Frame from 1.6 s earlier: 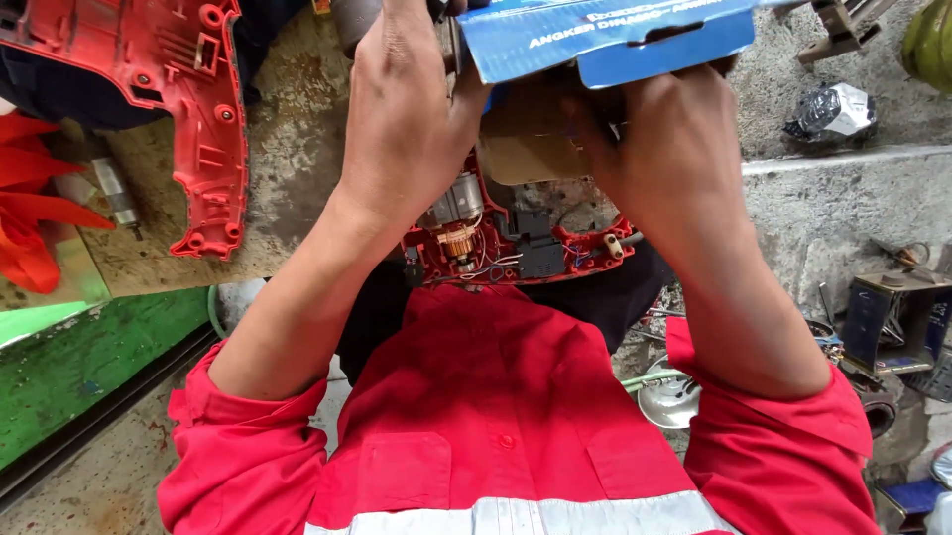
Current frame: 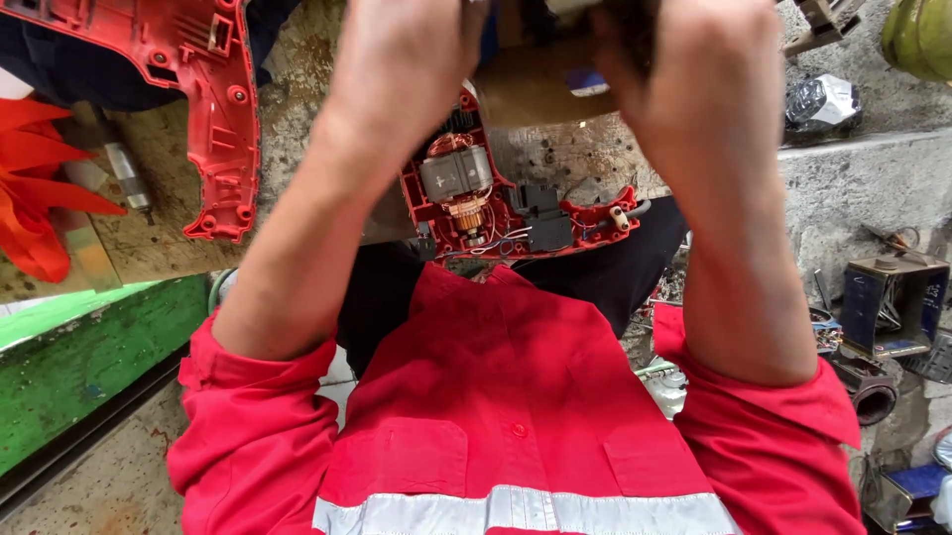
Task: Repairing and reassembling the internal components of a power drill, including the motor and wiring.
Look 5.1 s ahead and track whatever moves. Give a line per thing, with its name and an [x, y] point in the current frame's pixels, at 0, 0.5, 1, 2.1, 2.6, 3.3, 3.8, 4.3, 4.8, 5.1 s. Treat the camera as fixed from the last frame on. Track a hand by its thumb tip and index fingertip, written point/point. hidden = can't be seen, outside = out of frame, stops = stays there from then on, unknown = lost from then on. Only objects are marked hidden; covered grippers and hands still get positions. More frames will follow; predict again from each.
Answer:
blue cardboard parts box: [547, 59] [500, 37] [444, 12] hidden hidden hidden hidden hidden hidden hidden
black carbon brush holder: hidden hidden hidden [481, 249] [486, 250] [499, 239] [504, 240] [501, 245] [463, 260] [441, 273]
carbon brush with spring: [567, 107] [567, 107] [567, 107] [567, 107] [567, 107] [567, 107] [567, 107] [567, 107] [567, 107] [559, 126]
right hand: [607, 19]/[653, 35] [640, 127]/[658, 115] [612, 123]/[622, 109] [512, 223]/[524, 221] [511, 221]/[518, 215] [514, 237]/[516, 224] [532, 230]/[515, 224] [584, 160]/[594, 145] [561, 130]/[587, 109] [558, 131]/[569, 137]

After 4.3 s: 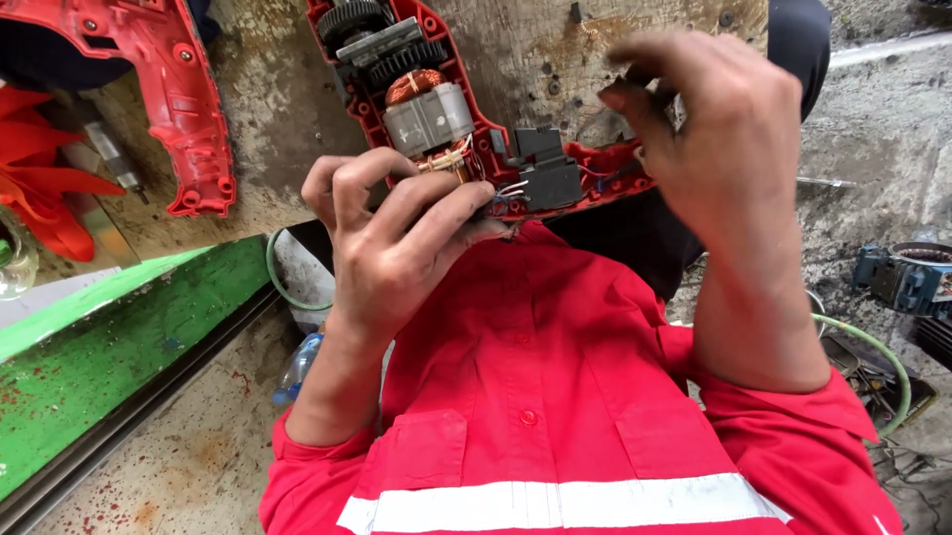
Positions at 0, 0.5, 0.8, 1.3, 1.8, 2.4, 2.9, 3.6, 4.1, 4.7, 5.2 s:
black carbon brush holder: [483, 211] [432, 234] [405, 252] [432, 260] [436, 261] [430, 256] [427, 258] [447, 249] [449, 260] [455, 265] [443, 268]
carbon brush with spring: [576, 13] [576, 13] [550, 48] [439, 258] [451, 256] [440, 268] [430, 274] hidden hidden [466, 266] hidden
left hand: [505, 218]/[483, 186] [456, 237]/[424, 222] [424, 250]/[392, 241] [440, 264]/[415, 253] [439, 276]/[416, 259] [431, 269]/[413, 242] [421, 263]/[420, 233] [455, 267]/[432, 231] [456, 282]/[432, 252] [462, 290]/[434, 257] [457, 283]/[420, 262]
right hand: [599, 89]/[611, 67] [570, 51]/[601, 15] [548, 54]/[562, 62] [448, 268]/[446, 249] [449, 273]/[465, 243] [440, 281]/[449, 263] [432, 273]/[442, 266] [451, 262]/[471, 249] [459, 270]/[467, 260] [466, 272]/[474, 259] [464, 280]/[462, 266]

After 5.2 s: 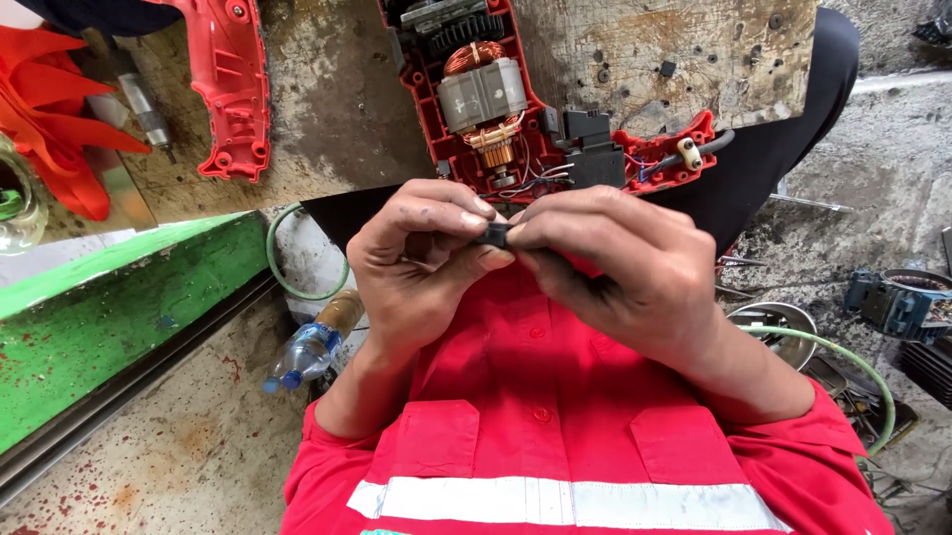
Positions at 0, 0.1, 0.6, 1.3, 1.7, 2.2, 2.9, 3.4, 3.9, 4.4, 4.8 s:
black carbon brush holder: [497, 235] [493, 237] [500, 240] [503, 259] [506, 245] [493, 227] [486, 202] [502, 209] [502, 190] [525, 181] [529, 184]
left hand: [505, 253]/[472, 229] [501, 261]/[464, 231] [506, 270]/[473, 238] [509, 280]/[478, 247] [510, 271]/[478, 242] [505, 245]/[472, 221] [494, 221]/[467, 167] [512, 225]/[490, 186] [507, 206]/[495, 182] [530, 196]/[520, 176] [536, 194]/[531, 159]
right hand: [520, 247]/[519, 233] [518, 257]/[514, 239] [522, 256]/[520, 235] [565, 253]/[567, 239] [547, 364]/[573, 346] [660, 190]/[633, 231] [534, 164]/[541, 150] [545, 167]/[553, 132] [539, 152]/[550, 153] [545, 171]/[547, 165] [552, 167]/[574, 124]

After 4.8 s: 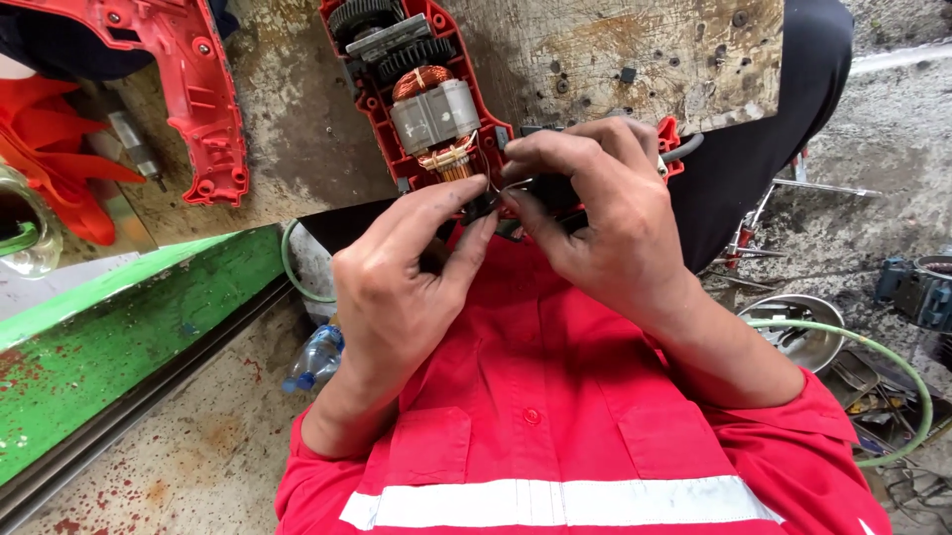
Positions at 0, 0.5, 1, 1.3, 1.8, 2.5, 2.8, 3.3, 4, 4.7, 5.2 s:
black carbon brush holder: [479, 205] [471, 199] [480, 199] [491, 199] [501, 197] [499, 198] [495, 196] stops
left hand: [487, 215]/[478, 181] [480, 210]/[473, 178] [490, 204]/[483, 176] [497, 203]/[493, 173] [501, 202]/[494, 181] [506, 209]/[496, 178] stops
right hand: [507, 185]/[520, 144] [497, 177]/[502, 155] [512, 191]/[516, 166] [531, 191]/[525, 158] [620, 93]/[628, 63] [596, 101]/[621, 78] [512, 167]/[517, 139] [510, 179]/[501, 163] [512, 190]/[505, 170] [514, 194]/[506, 174] [511, 203]/[507, 176]

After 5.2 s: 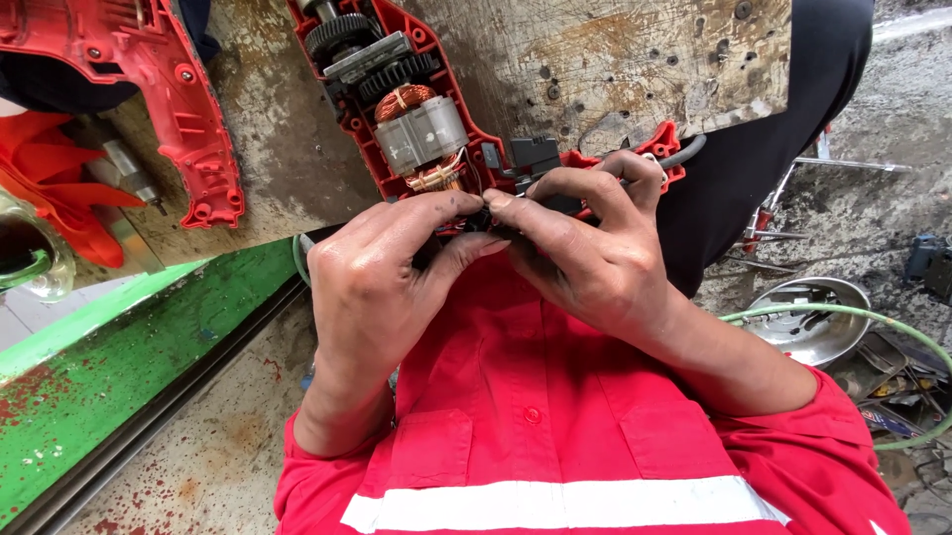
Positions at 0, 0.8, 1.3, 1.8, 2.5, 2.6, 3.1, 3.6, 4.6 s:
black carbon brush holder: [479, 220] [483, 221] [482, 220] [480, 222] [483, 223] [483, 225] [462, 216] [461, 222] [440, 195]
left hand: [497, 234]/[476, 205] [499, 237]/[478, 208] [496, 233]/[477, 205] [498, 232]/[477, 203] [466, 223]/[475, 202] [465, 223]/[474, 205] [411, 236]/[411, 215] [443, 242]/[441, 203] [359, 226]/[365, 209]
right hand: [501, 222]/[494, 197] [501, 231]/[505, 197] [498, 229]/[509, 201] [476, 247]/[500, 200] [470, 240]/[498, 205] [472, 234]/[496, 202] [457, 225]/[472, 189] [468, 222]/[481, 194] [441, 200]/[453, 199]

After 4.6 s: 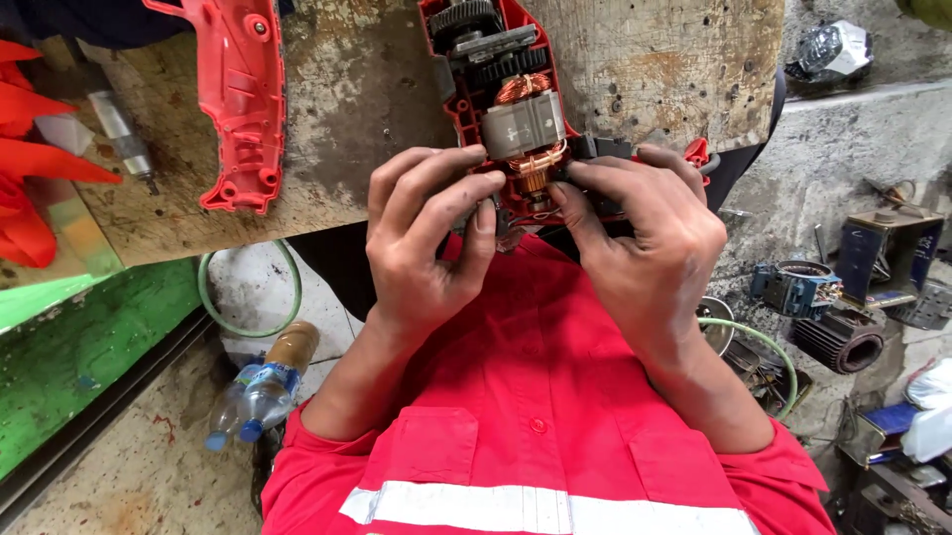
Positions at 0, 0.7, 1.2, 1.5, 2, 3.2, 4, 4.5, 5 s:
black carbon brush holder: [559, 174] [563, 171] [576, 161] [571, 164] [576, 159] hidden hidden hidden hidden
left hand: [484, 198]/[497, 181] [483, 194]/[502, 174] [491, 192]/[510, 171] [492, 191]/[511, 170] [495, 188]/[509, 170] [511, 242]/[495, 199] [497, 240]/[495, 223] [505, 239]/[493, 229] [495, 229]/[499, 232]
right hand: [557, 179]/[575, 178] [567, 174]/[571, 180] [568, 171]/[573, 177] [573, 168]/[570, 178] [570, 176]/[569, 171] [540, 211]/[534, 187] [525, 215]/[523, 206] [533, 222]/[534, 211] [527, 241]/[524, 213]

